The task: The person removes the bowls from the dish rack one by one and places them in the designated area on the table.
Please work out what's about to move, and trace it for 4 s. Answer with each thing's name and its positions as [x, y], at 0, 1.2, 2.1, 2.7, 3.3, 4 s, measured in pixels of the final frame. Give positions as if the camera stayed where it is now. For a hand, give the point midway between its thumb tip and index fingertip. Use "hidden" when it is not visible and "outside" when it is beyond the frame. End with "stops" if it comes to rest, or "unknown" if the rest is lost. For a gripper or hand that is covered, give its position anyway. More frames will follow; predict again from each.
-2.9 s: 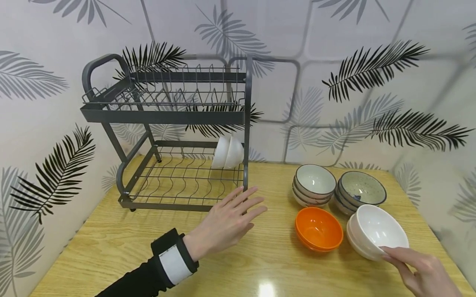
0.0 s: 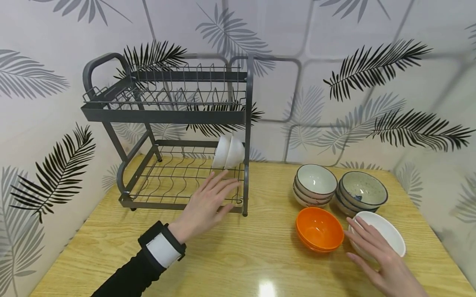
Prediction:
left hand: [239, 190] [224, 179] [215, 176] [210, 173] [211, 164] [223, 159]
right hand: [336, 236] [326, 236] [324, 237] [323, 236] [319, 237] [308, 238]

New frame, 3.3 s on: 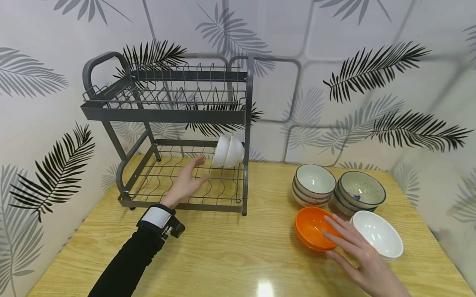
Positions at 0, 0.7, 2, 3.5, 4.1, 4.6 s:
white bowl: [221, 153] [223, 151] [213, 154] [251, 183] [292, 187] [340, 196]
left hand: [211, 164] [222, 158] [211, 163] [247, 198] [249, 191] [249, 191]
right hand: [318, 236] [307, 237] [278, 208] [261, 202] [295, 206] [336, 213]

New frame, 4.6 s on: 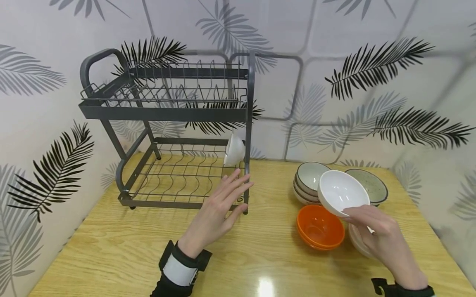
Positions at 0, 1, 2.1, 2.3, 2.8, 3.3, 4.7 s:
white bowl: [343, 194] [383, 222] [384, 230] stops
left hand: [250, 190] [252, 191] [249, 189] [246, 188] [234, 182] [227, 167] [233, 153]
right hand: [338, 212] [371, 239] [348, 221] [334, 211] [281, 196] [269, 193] [277, 190]

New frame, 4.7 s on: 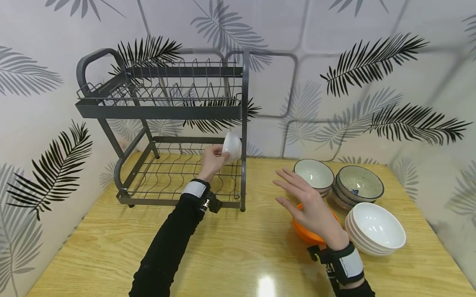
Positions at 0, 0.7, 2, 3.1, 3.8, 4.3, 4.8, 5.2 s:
white bowl: [232, 147] [223, 140] [243, 174] [262, 188] [274, 182] [278, 184] [301, 186] [323, 190]
left hand: [231, 151] [220, 145] [241, 188] [255, 203] [262, 196] [259, 193] stops
right hand: [274, 187] [276, 186] [282, 180] [268, 204] [279, 202] [283, 203] [302, 205] [319, 208]

